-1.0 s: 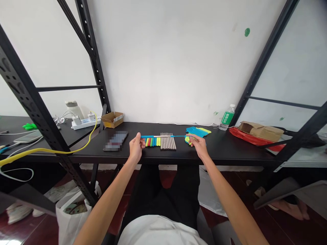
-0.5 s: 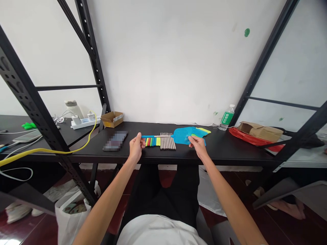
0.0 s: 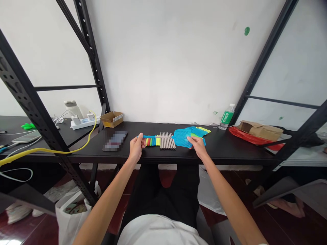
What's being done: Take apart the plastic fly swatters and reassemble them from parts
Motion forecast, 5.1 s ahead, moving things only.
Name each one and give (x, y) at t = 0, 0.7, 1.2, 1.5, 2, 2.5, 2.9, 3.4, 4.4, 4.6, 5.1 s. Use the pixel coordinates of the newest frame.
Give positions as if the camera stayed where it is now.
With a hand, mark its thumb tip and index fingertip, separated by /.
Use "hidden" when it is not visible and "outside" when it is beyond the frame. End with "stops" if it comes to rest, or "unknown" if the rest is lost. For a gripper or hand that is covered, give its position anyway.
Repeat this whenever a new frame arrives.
left hand: (143, 133)/(144, 141) (147, 135)/(146, 142) (149, 137)/(149, 139) (150, 137)/(151, 137) (149, 136)/(146, 148) (150, 137)/(149, 148) (151, 138)/(153, 147) (152, 140)/(153, 142) (147, 135)/(147, 144) stops
right hand: (188, 137)/(189, 143) (188, 136)/(190, 143) (189, 136)/(190, 141) (193, 134)/(193, 138) (196, 134)/(196, 139) (194, 134)/(195, 139) (193, 134)/(194, 139) (191, 135)/(192, 139) (192, 135)/(191, 130) stops

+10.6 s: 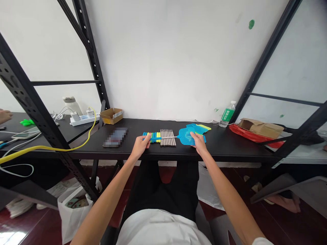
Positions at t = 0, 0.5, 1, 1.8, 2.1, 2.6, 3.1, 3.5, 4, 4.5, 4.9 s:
blue fly swatter: (171, 137) (171, 138) (172, 139) (133, 128) (136, 130) stops
left hand: (151, 135)/(148, 145) (154, 136)/(151, 145) (157, 142)/(161, 145) (132, 136)/(135, 131) (136, 139)/(137, 136) (138, 139)/(137, 134) (139, 139)/(139, 137) (148, 139)/(148, 135) (150, 141)/(151, 137) stops
right hand: (190, 132)/(192, 138) (191, 131)/(192, 137) (190, 132)/(192, 138) (191, 133)/(187, 134) (191, 132)/(187, 134) (190, 133)/(187, 134) (189, 133)/(185, 136) (183, 139)/(180, 138) (179, 144)/(176, 143) stops

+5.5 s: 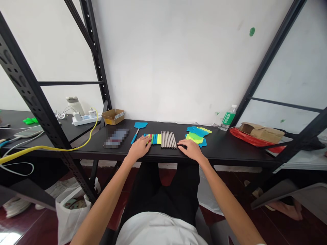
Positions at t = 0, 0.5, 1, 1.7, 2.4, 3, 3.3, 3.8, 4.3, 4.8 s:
silver metal rod: (175, 140) (175, 140) (175, 139) (175, 140) (178, 140) (184, 142) (190, 138) stops
left hand: (151, 143)/(153, 139) (151, 142)/(153, 139) (151, 142)/(152, 139) (149, 141)/(150, 137) (149, 141)/(150, 138) (145, 140)/(148, 137) (144, 141)/(148, 138) (146, 140)/(148, 137) stops
right hand: (180, 146)/(177, 145) (177, 148)/(171, 143) (175, 148)/(172, 146) (177, 146)/(173, 145) (181, 145)/(182, 147) (186, 147)/(189, 152) (187, 143)/(188, 146) (187, 140)/(188, 144) stops

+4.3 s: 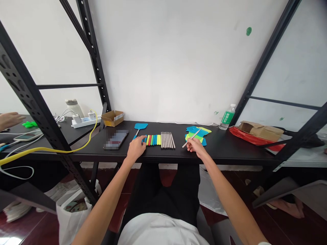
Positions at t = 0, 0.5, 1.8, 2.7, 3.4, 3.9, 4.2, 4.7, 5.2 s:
silver metal rod: (191, 139) (191, 139) (173, 143) (172, 139) (168, 141) (169, 140) (170, 140) (170, 140) (171, 142)
blue plastic handle grip: (145, 140) (143, 140) (157, 146) (154, 144) (152, 141) (152, 141) (152, 142) (152, 142) (155, 145)
left hand: (142, 143)/(146, 137) (143, 142)/(146, 137) (163, 146)/(165, 145) (161, 143)/(161, 144) (155, 138)/(156, 144) (157, 140)/(159, 144) (157, 140)/(159, 142) (158, 140)/(160, 140) (161, 143)/(161, 144)
right hand: (186, 140)/(188, 143) (186, 140)/(187, 144) (183, 140)/(177, 142) (186, 136)/(183, 137) (178, 143)/(176, 144) (181, 140)/(179, 143) stops

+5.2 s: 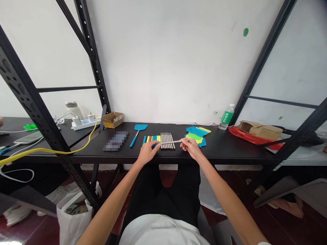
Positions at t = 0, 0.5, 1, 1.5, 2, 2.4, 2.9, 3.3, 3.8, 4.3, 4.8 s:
right hand: (182, 139)/(180, 142) (182, 139)/(180, 139) (184, 138)/(182, 138) (183, 137)/(183, 142) (185, 137)/(183, 137) (185, 136)/(185, 141) (185, 137)/(184, 137) (185, 136)/(186, 142) (185, 136)/(184, 139) (185, 137)/(183, 139) (185, 137)/(183, 136)

